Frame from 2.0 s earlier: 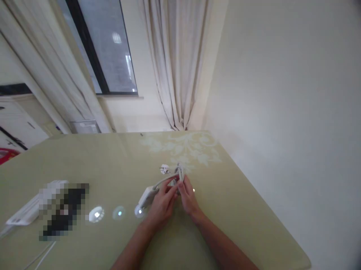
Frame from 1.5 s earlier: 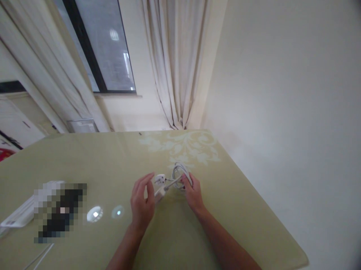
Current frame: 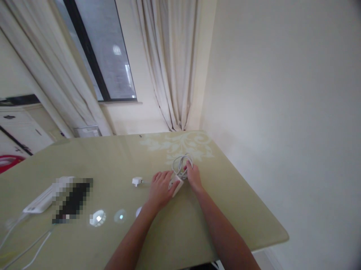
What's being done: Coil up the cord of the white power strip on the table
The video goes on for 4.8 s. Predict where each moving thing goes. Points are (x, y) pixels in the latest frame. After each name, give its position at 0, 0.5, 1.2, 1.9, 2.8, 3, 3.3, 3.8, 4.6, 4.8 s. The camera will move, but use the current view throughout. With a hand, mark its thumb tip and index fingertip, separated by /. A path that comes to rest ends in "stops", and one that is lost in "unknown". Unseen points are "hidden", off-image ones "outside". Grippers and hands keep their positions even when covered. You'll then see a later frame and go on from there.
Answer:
small white power strip with cord: (177, 184) (139, 177) (108, 180) (111, 180) (119, 178) (131, 174) (163, 173) (159, 184) (157, 185) (154, 186)
left hand: (177, 181)/(174, 172) (152, 176)/(157, 177) (122, 180)/(132, 173) (145, 175)/(145, 168) (150, 172)/(146, 170) (149, 169)/(151, 171) (142, 167)/(150, 173) (128, 169)/(135, 166) (131, 169)/(131, 171) (126, 167)/(129, 170)
right hand: (186, 160)/(184, 169) (173, 167)/(176, 168) (174, 172)/(174, 171) (168, 176)/(168, 176) (169, 174)/(168, 174) (170, 169)/(171, 164) (180, 164)/(172, 158) (175, 172)/(175, 172) (175, 172)/(174, 170) (170, 174)/(165, 166)

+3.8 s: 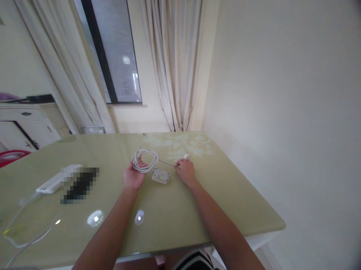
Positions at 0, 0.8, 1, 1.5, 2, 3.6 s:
small white power strip with cord: (161, 176) (159, 177) (156, 177) (165, 184) (171, 199) (167, 194)
left hand: (133, 160)/(139, 157) (135, 162)/(135, 163) (131, 159)/(133, 161) (149, 158)/(149, 161) (164, 164)/(161, 167) (159, 167)/(153, 157)
right hand: (176, 166)/(176, 167) (177, 166)/(175, 165) (172, 167)/(167, 160) (167, 169)/(165, 168) (165, 168)/(163, 168) (159, 176)/(160, 170)

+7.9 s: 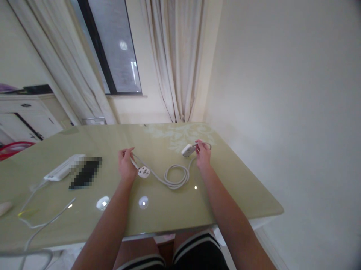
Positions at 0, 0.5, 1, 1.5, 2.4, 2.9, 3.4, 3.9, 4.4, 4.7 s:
small white power strip with cord: (188, 150) (186, 154) (198, 155) (199, 155) (199, 155) (200, 151) (203, 149) (206, 145) (198, 143) (195, 139)
left hand: (132, 153)/(135, 148) (125, 157)/(123, 156) (130, 153)/(127, 154) (127, 153)/(131, 155) (172, 163)/(172, 166) (128, 148)/(135, 151) (133, 147)/(139, 150) (152, 153)/(155, 160) (144, 153)/(149, 157) (151, 159)/(156, 157)
right hand: (198, 141)/(197, 143) (193, 141)/(190, 144) (206, 139)/(202, 143) (206, 140)/(203, 143) (206, 140)/(203, 143) (194, 141)/(191, 141) (190, 153)/(187, 151) (174, 162)/(171, 154) (170, 157)/(167, 155) (171, 157)/(168, 156)

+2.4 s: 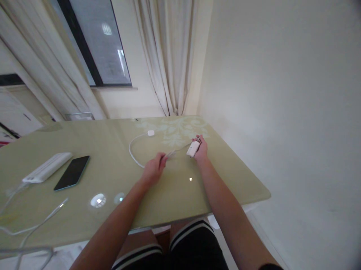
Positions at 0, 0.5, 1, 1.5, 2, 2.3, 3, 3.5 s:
small white power strip with cord: (193, 149) (195, 144) (197, 143) (200, 138) (192, 137) (189, 132) (169, 142) (173, 146)
left hand: (166, 158)/(167, 160) (119, 144)/(126, 147) (123, 143)/(131, 146) (144, 148)/(149, 155) (136, 148)/(142, 152) (144, 154)/(149, 152) (130, 150)/(131, 155) (152, 154)/(150, 159)
right hand: (200, 134)/(197, 137) (189, 135)/(185, 135) (184, 146)/(182, 145) (169, 156)/(165, 148) (164, 152)/(161, 150) (165, 152)/(162, 151) (165, 150)/(163, 149) (158, 158)/(158, 157)

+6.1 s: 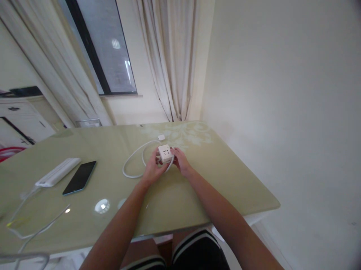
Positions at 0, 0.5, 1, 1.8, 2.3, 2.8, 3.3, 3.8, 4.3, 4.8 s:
small white power strip with cord: (165, 154) (136, 146) (137, 155) (142, 159) (141, 160) (139, 160) (139, 160) (142, 159) (129, 162) (130, 162)
left hand: (170, 163)/(161, 147) (129, 149)/(142, 148) (137, 152)/(138, 150) (142, 156)/(134, 149) (164, 158)/(162, 155) (159, 155)/(156, 148) (158, 154)/(159, 148) (163, 165)/(159, 153) (173, 164)/(172, 156) (168, 158)/(169, 154)
right hand: (170, 150)/(170, 151) (181, 148)/(180, 150) (196, 144)/(196, 145) (183, 155)/(187, 150) (179, 146)/(178, 145) (174, 151)/(172, 150) (180, 142)/(181, 148) (223, 143)/(218, 145) (188, 139)/(178, 145) (180, 143)/(177, 147)

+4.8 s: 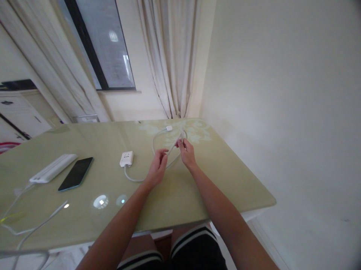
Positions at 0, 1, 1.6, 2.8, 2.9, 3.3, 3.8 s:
left hand: (166, 155)/(167, 151) (159, 151)/(162, 151) (155, 150)/(157, 156) (137, 147)/(142, 148) (142, 148)/(145, 149) (149, 149)/(149, 148) (149, 150)/(148, 149)
right hand: (179, 140)/(176, 144) (164, 153)/(162, 145) (205, 137)/(208, 135) (201, 133)/(196, 139) unknown

